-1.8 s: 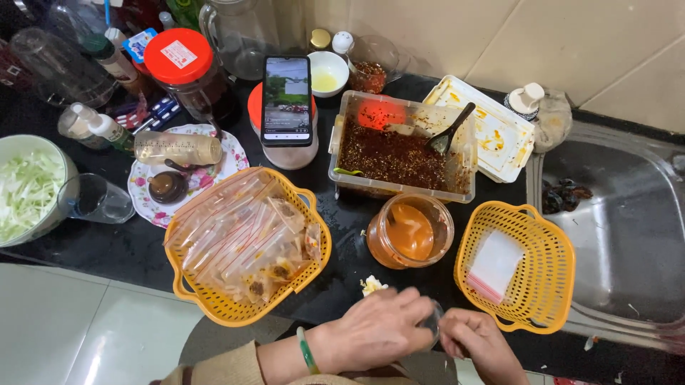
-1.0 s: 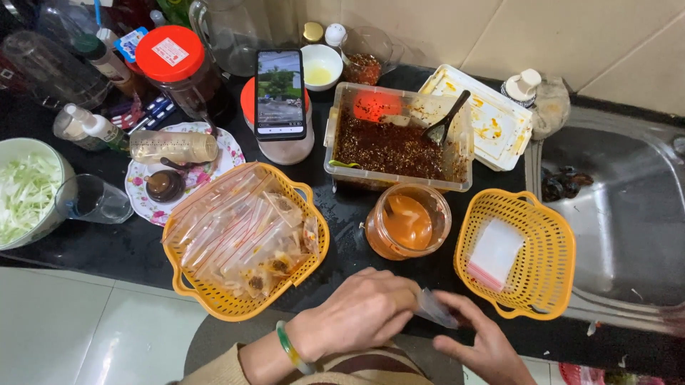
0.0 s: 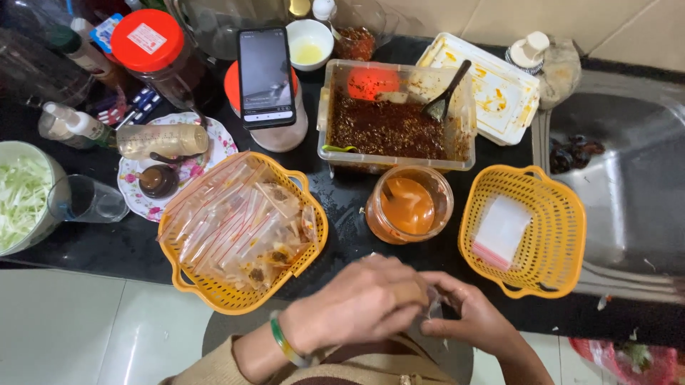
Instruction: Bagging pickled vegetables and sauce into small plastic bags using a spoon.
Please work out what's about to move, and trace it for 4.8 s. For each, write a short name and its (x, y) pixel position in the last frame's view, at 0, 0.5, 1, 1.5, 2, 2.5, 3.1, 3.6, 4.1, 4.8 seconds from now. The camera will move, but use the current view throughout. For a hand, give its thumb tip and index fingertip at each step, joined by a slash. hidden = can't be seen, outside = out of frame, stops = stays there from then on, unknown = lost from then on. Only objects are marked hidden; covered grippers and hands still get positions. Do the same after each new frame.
small clear zip bag: (432, 306) (418, 300) (429, 296) (426, 288) (421, 290) (421, 287) (418, 287) (417, 289) (418, 287) (442, 284)
black spoon: (386, 190) hidden hidden hidden hidden (428, 208) (419, 209) (412, 210) (410, 209) (403, 206)
left hand: (420, 308)/(423, 304) (423, 209)/(419, 214) (433, 206)/(424, 205) (412, 191)/(411, 193) (431, 199)/(409, 207) (408, 190)/(397, 210) (416, 213)/(409, 210) (388, 185)/(393, 200) (377, 187)/(385, 198) (372, 177)/(374, 186)
right hand: (421, 327)/(410, 282) (409, 319)/(406, 276) (420, 316)/(423, 270) (411, 311)/(422, 261) (405, 315)/(417, 263) (405, 311)/(417, 260) (399, 315)/(415, 261) (398, 315)/(414, 261) (401, 315)/(416, 261) (423, 310)/(440, 256)

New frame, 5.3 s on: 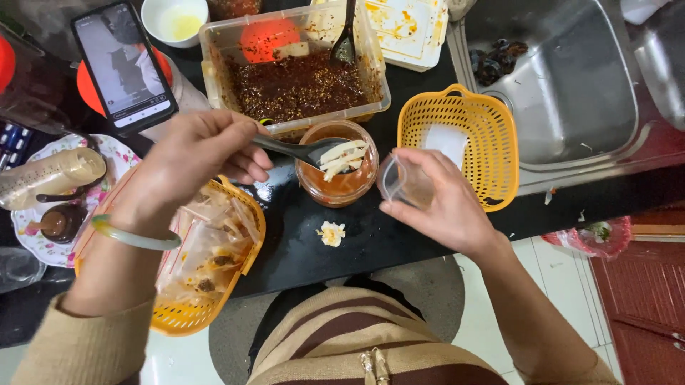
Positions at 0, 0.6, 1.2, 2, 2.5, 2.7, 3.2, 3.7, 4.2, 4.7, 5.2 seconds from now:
small clear zip bag: (402, 180) (392, 166) (422, 151) (454, 177) (434, 182) (430, 181) (404, 171) (393, 163) (413, 171) (421, 168) (413, 149)
black spoon: (306, 152) (378, 146) (333, 116) (338, 162) (332, 159) (330, 170) (324, 144) (362, 140) (329, 166) (316, 144) (316, 144)
small green plastic spoon: (248, 124) (248, 124) (248, 124) (248, 124) (248, 124) (248, 124) (248, 124) (248, 124) (248, 124) (248, 111) (331, 73)
left hand: (252, 127)/(267, 137) (399, 93)/(363, 129) (299, 56)/(263, 96) (322, 129)/(328, 158) (299, 138)/(306, 163) (302, 155)/(307, 175) (245, 153)/(259, 147) (292, 192)/(296, 170) (320, 172)/(310, 171) (223, 110)/(223, 125) (317, 65)/(326, 79)
right hand: (385, 212)/(395, 152) (359, 179)/(385, 128) (403, 170)/(425, 121) (486, 174)/(460, 131) (442, 189)/(436, 143) (429, 193)/(434, 148) (384, 194)/(405, 145) (372, 181)/(401, 135) (389, 193)/(422, 141) (405, 184)/(433, 143) (396, 168)/(423, 124)

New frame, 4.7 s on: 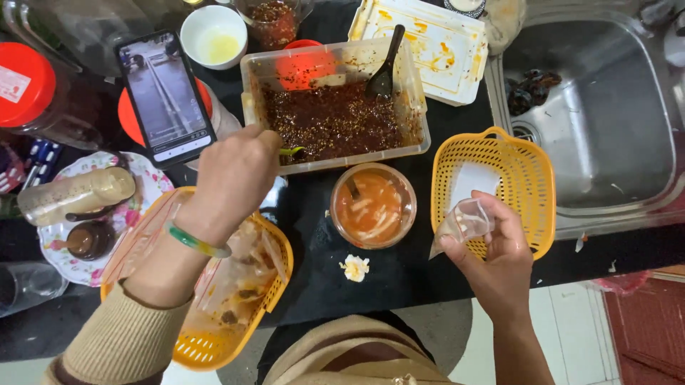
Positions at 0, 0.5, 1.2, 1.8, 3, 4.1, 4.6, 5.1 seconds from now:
small clear zip bag: (462, 225) (456, 206) (465, 188) (456, 153) (416, 115) (425, 116) (450, 179) (383, 242)
small green plastic spoon: (288, 153) (374, 117) (360, 104) (349, 95) (371, 82) (287, 149) (278, 157) (278, 157)
left hand: (262, 149)/(260, 163) (360, 107)/(367, 121) (338, 92)/(348, 96) (317, 88)/(327, 87) (319, 100)/(334, 76) (273, 144)/(275, 144) (435, 245)/(396, 164) (382, 249)/(378, 224)
right hand: (445, 241)/(476, 200) (437, 224)/(469, 182) (438, 206)/(478, 159) (433, 171)/(472, 122) (391, 132)/(428, 98) (407, 140)/(436, 80) (432, 205)/(460, 140) (425, 223)/(423, 217)

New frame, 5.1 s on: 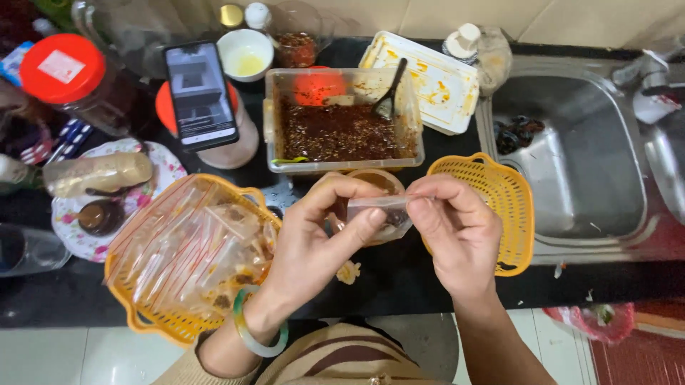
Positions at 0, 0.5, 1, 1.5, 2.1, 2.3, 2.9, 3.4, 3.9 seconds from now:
small clear zip bag: (380, 215) (297, 242) (260, 300) (259, 323) (213, 287) (234, 265) (227, 251) (233, 241) (223, 241)
left hand: (379, 215)/(377, 198) (297, 244)/(293, 233) (250, 304)/(256, 301) (244, 338)/(250, 327) (173, 322)/(177, 310) (214, 284)/(215, 272) (212, 270)/(192, 252) (236, 245)/(247, 228) (256, 253)/(259, 235)
right hand: (415, 203)/(414, 199) (331, 223)/(331, 217) (265, 291)/(270, 293) (270, 311)/(271, 310) (246, 256)/(245, 255) (225, 230)/(225, 231) (239, 238)/(234, 218) (277, 246)/(276, 209) (282, 245)/(278, 214)

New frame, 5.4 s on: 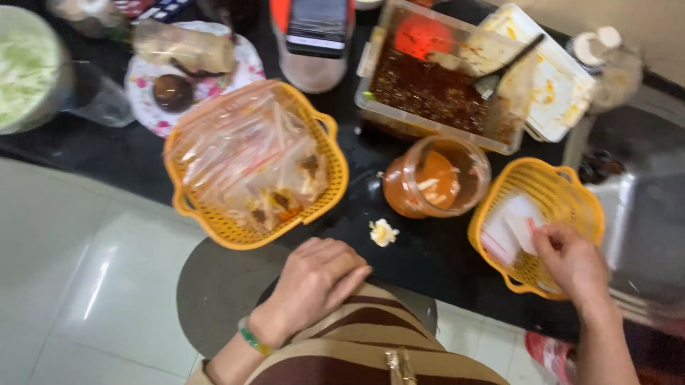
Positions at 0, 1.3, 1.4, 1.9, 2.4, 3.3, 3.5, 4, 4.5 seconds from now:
small clear zip bag: (524, 230) (444, 266) (436, 262) (419, 256) (411, 256) (405, 254) (416, 268) (405, 252) (431, 276)
left hand: (369, 266)/(364, 271) (422, 275)/(437, 269) (412, 268)/(432, 265) (405, 268)/(412, 267) (397, 267)/(402, 266) (384, 257)/(405, 248) (404, 275)/(408, 270) (391, 233)/(387, 240) (415, 282)/(409, 280)
right hand: (537, 234)/(538, 240) (434, 275)/(431, 277) (425, 275)/(423, 275) (410, 274)/(407, 277) (405, 269)/(404, 275) (417, 275)/(416, 284) (425, 267)/(436, 285) (413, 276)/(410, 268) (429, 303)/(403, 246)

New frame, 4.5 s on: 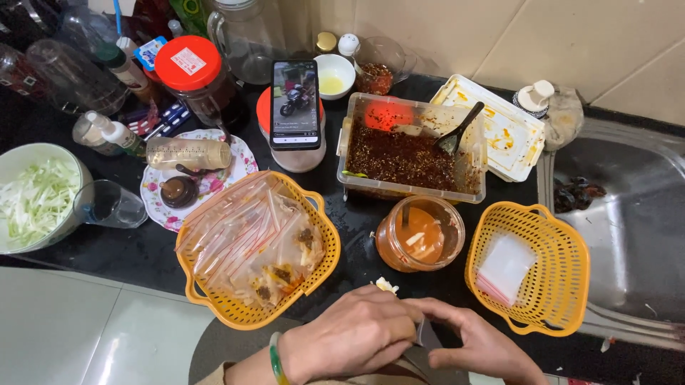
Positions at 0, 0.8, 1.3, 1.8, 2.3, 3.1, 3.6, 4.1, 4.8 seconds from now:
small clear zip bag: (426, 334) (421, 331) (429, 337) (419, 330) (426, 322) (430, 320) (422, 321) (429, 320) (455, 312)
black spoon: (406, 216) (406, 216) hidden hidden hidden (425, 241) (414, 240) stops
left hand: (411, 342)/(405, 341) (418, 246)/(414, 239) (417, 235)/(416, 245) (444, 231)/(431, 235) (432, 226)/(429, 226) (411, 227)/(417, 243) (393, 219)/(400, 236) (386, 216)/(395, 231) (391, 216)/(399, 229)
right hand: (427, 362)/(398, 306) (419, 354)/(405, 314) (425, 353)/(418, 313) (412, 349)/(407, 307) (418, 345)/(418, 298) (419, 342)/(419, 298) (412, 342)/(415, 298) (419, 340)/(422, 297) (441, 330)/(450, 287)

